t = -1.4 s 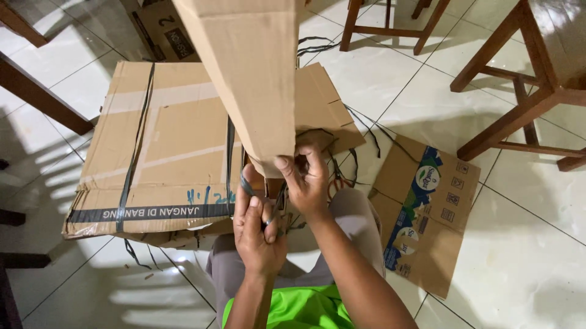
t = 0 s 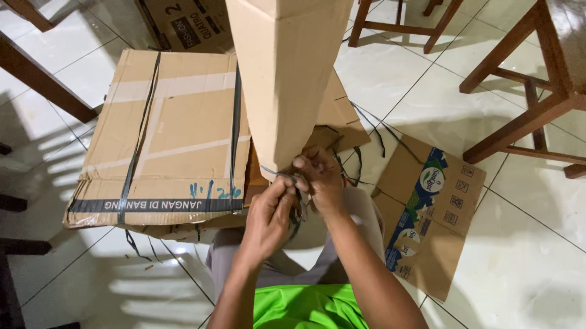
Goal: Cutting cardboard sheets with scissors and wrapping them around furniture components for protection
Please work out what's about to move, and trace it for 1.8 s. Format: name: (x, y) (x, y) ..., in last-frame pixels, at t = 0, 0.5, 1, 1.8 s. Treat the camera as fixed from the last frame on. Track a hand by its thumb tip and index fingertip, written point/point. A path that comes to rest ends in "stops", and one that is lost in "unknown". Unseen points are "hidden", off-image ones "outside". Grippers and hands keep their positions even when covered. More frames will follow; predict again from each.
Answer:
left hand: (289, 193)/(300, 196) (289, 181)/(309, 183) (292, 182)/(311, 185) (289, 205)/(288, 208)
right hand: (294, 158)/(299, 166) (294, 159)/(301, 159) (314, 161)/(305, 166) (297, 170)/(300, 171)

